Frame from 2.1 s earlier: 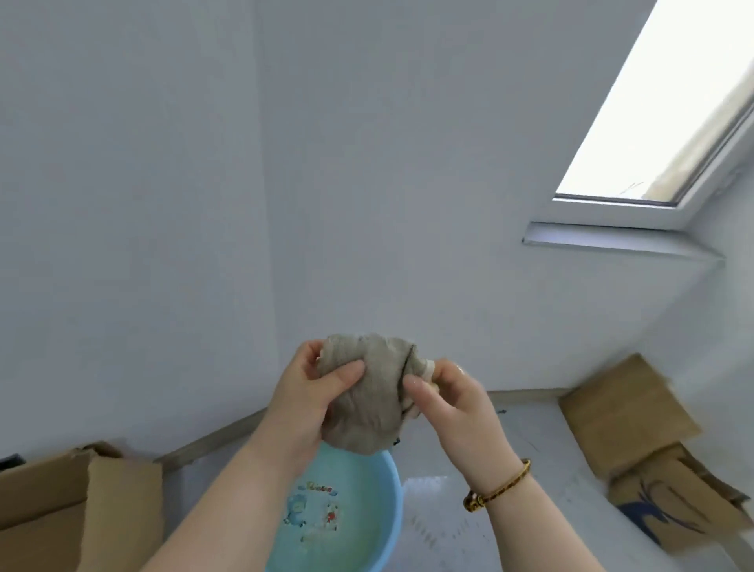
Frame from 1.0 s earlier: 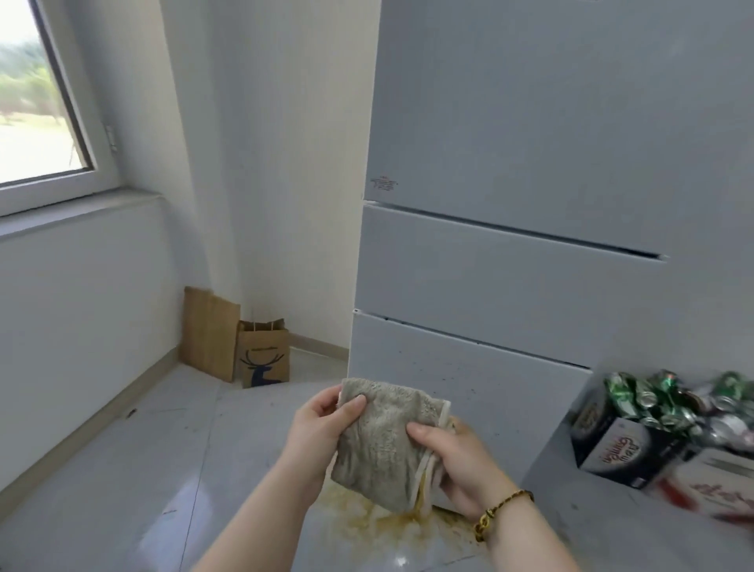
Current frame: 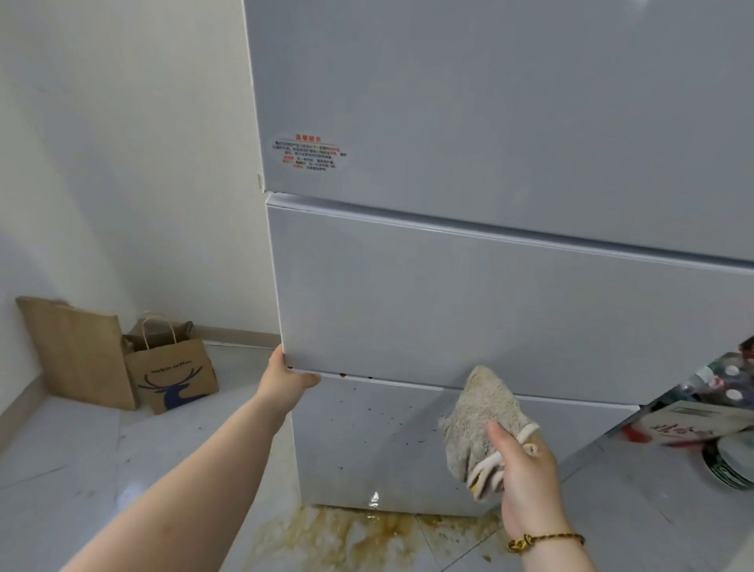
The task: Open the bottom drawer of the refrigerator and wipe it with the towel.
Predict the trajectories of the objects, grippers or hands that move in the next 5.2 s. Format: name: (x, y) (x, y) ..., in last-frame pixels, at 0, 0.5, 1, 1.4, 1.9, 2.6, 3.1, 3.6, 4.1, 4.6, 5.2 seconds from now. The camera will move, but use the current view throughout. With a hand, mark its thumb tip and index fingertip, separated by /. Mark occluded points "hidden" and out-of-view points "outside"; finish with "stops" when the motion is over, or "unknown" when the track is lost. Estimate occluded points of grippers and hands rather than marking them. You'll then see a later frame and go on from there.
gray and yellow towel: (483, 432) (512, 430) (474, 410) (354, 440) (383, 446) (387, 447) (573, 428) (489, 434) (549, 423) (600, 440) (586, 435)
silver refrigerator bottom door: (434, 448) (435, 445) (435, 463) (444, 478) (452, 486) (456, 483) (441, 503) (462, 498) (458, 482) (473, 511) (485, 538)
left hand: (316, 376)/(307, 348) (308, 378)/(302, 366) (307, 430)/(291, 415) (301, 463)/(284, 447) (291, 490)/(289, 472) (289, 478)/(296, 423) outside/(381, 486) (413, 496)/(387, 441) (401, 468)/(382, 414) (520, 503)/(484, 434) (547, 519)/(489, 517)
right hand: (486, 420)/(482, 419) (513, 423)/(517, 427) (463, 406)/(469, 388) (311, 518)/(310, 446) (353, 482)/(333, 426) (348, 508)/(343, 441) (564, 447)/(537, 400) (473, 460)/(446, 419) (530, 473)/(514, 425) (590, 464)/(564, 424) (571, 442)/(545, 407)

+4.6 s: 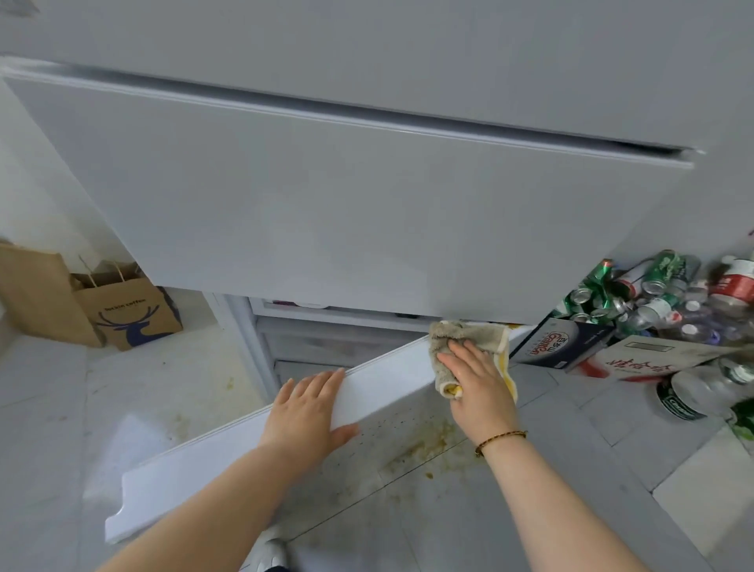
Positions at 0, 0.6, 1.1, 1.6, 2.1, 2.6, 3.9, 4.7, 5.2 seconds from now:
gray and yellow towel: (470, 356) (457, 352) (486, 337) (482, 339) (521, 367) (561, 353) (603, 271) (733, 195) (594, 302)
silver refrigerator bottom door: (348, 425) (345, 444) (348, 435) (336, 407) (332, 394) (346, 377) (361, 374) stops
left hand: (364, 412)/(344, 349) (377, 425)/(346, 426) (365, 408)/(336, 415) (330, 348)/(325, 350) (321, 363)/(335, 321) (336, 342)/(337, 307) (597, 271)/(678, 203) (584, 252)/(594, 173) (535, 259)/(575, 188)
right hand: (457, 380)/(438, 342) (439, 358)/(421, 326) (491, 359)/(470, 331) (505, 350)/(485, 334) (532, 369)/(531, 360) (573, 350)/(575, 335) (579, 277)/(597, 238) (711, 206)/(712, 159) (582, 313)/(583, 277)

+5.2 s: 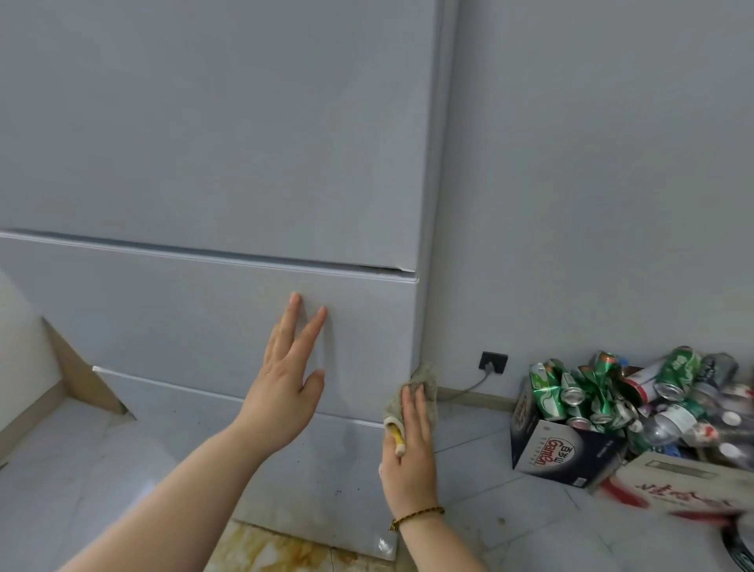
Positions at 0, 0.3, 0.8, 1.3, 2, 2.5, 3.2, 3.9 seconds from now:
gray and yellow towel: (410, 407) (427, 460) (406, 478) (211, 470) (84, 454) (189, 452) (172, 420) (147, 418)
left hand: (317, 361)/(310, 300) (317, 362)/(321, 305) (384, 455)/(386, 428) (221, 436)/(211, 449) (83, 415)/(100, 437) (116, 394)/(106, 379) (128, 390)/(128, 383) (90, 376)/(107, 383)
right hand: (386, 418)/(409, 379) (426, 430)/(424, 403) (410, 437)/(384, 442) (244, 429)/(260, 393) (80, 448)/(104, 447) (196, 441)/(195, 449) (154, 432)/(159, 409) (140, 426)/(120, 410)

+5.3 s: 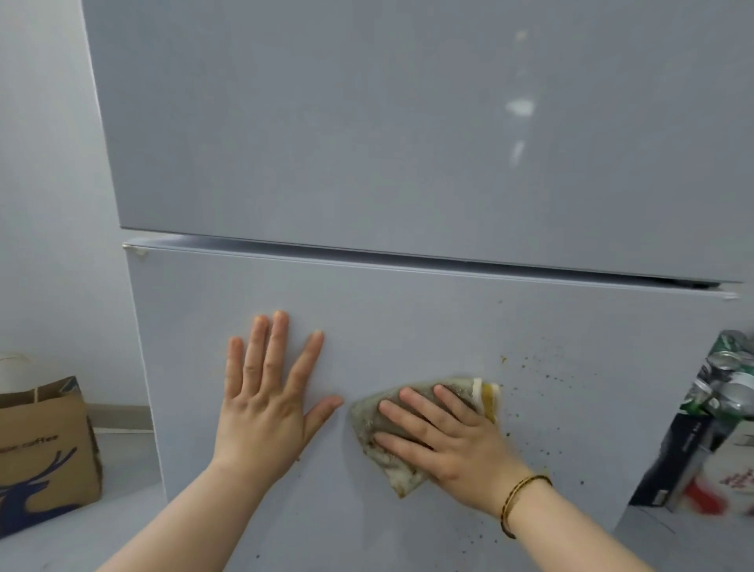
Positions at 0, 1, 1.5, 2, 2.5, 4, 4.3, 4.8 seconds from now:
gray and yellow towel: (422, 427) (504, 333) (529, 400) (566, 447) (661, 371) (589, 417) (459, 515) (466, 401)
left hand: (340, 389)/(319, 322) (379, 409)/(380, 348) (436, 432)/(435, 369) (441, 432)/(434, 368) (441, 428)/(428, 371) (355, 468)/(312, 417) (341, 477)/(317, 416) (249, 454)/(194, 392)
right hand: (412, 431)/(376, 417) (477, 350)/(459, 310) (523, 399)/(489, 385) (527, 460)/(521, 425) (626, 371)/(690, 330) (552, 419)/(584, 388) (454, 534)/(419, 502) (425, 407)/(445, 365)

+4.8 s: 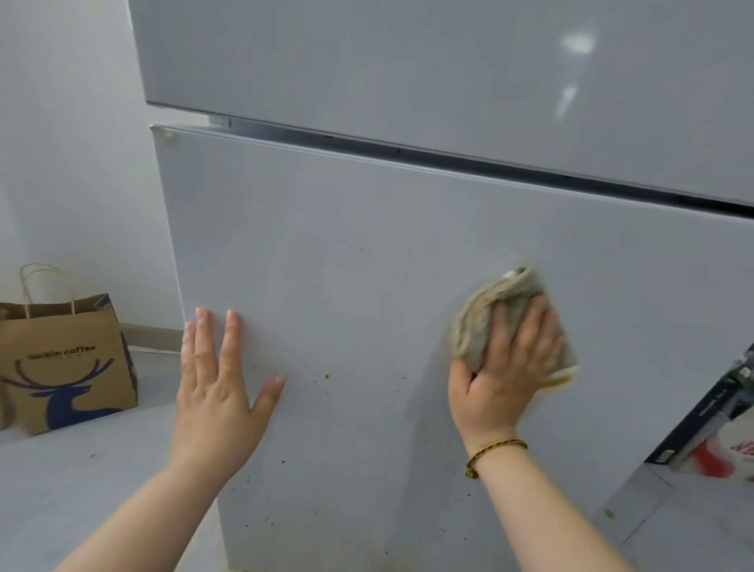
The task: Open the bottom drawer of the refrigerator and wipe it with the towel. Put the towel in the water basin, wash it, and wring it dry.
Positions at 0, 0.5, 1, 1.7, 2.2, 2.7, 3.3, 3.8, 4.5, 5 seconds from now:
gray and yellow towel: (512, 328) (467, 355) (375, 421) (309, 408) (289, 301) (309, 422) (394, 477) (276, 379) hidden hidden
left hand: (280, 364)/(227, 298) (265, 369)/(182, 311) (213, 388)/(181, 324) (187, 371)/(186, 326) (170, 363)/(187, 326) (228, 414)/(211, 370) (280, 420)/(268, 375) (210, 348)/(221, 320) unknown
right hand: (464, 333)/(494, 288) (436, 366)/(417, 328) (364, 433)/(327, 403) (301, 403)/(268, 387) (260, 312)/(247, 268) (307, 416)/(278, 401) (385, 481)/(358, 462) (252, 352)/(222, 316) unknown

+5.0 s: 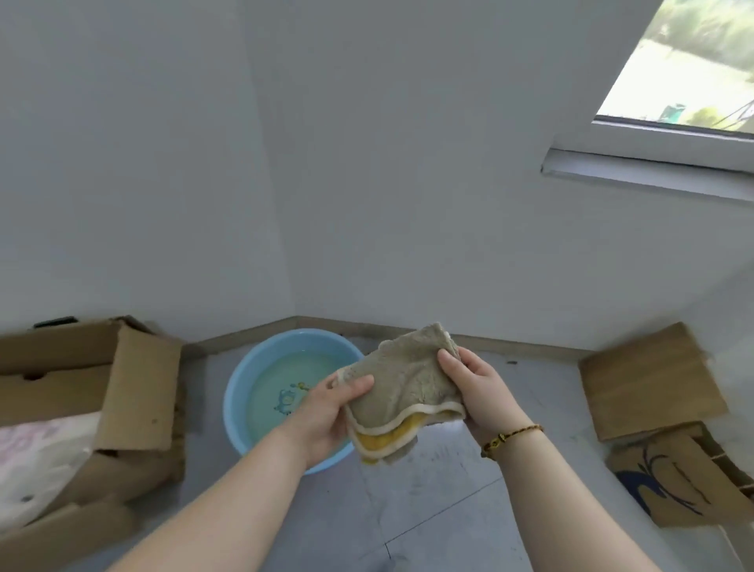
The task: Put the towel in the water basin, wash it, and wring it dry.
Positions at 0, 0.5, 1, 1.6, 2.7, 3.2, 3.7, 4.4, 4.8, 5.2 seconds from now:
gray and yellow towel: (401, 392) (312, 400) (305, 405) (303, 404) (299, 410) (309, 401) (309, 417) (300, 393) (296, 395) (308, 391)
left hand: (378, 379)/(384, 372) (299, 388)/(285, 385) (294, 385)/(281, 394) (288, 381)/(290, 391) (291, 375)/(300, 384) (288, 379)/(291, 385) (301, 409)/(290, 405) (303, 373)/(297, 367) (295, 373)/(303, 381) (306, 404)/(304, 395)
right hand: (433, 352)/(420, 356) (323, 384)/(327, 391) (309, 389)/(317, 393) (298, 386)/(302, 389) (297, 384)/(299, 400) (320, 374)/(326, 387) (318, 405)/(322, 399) (305, 397)/(316, 370) (307, 383)/(308, 382) (315, 381)/(307, 374)

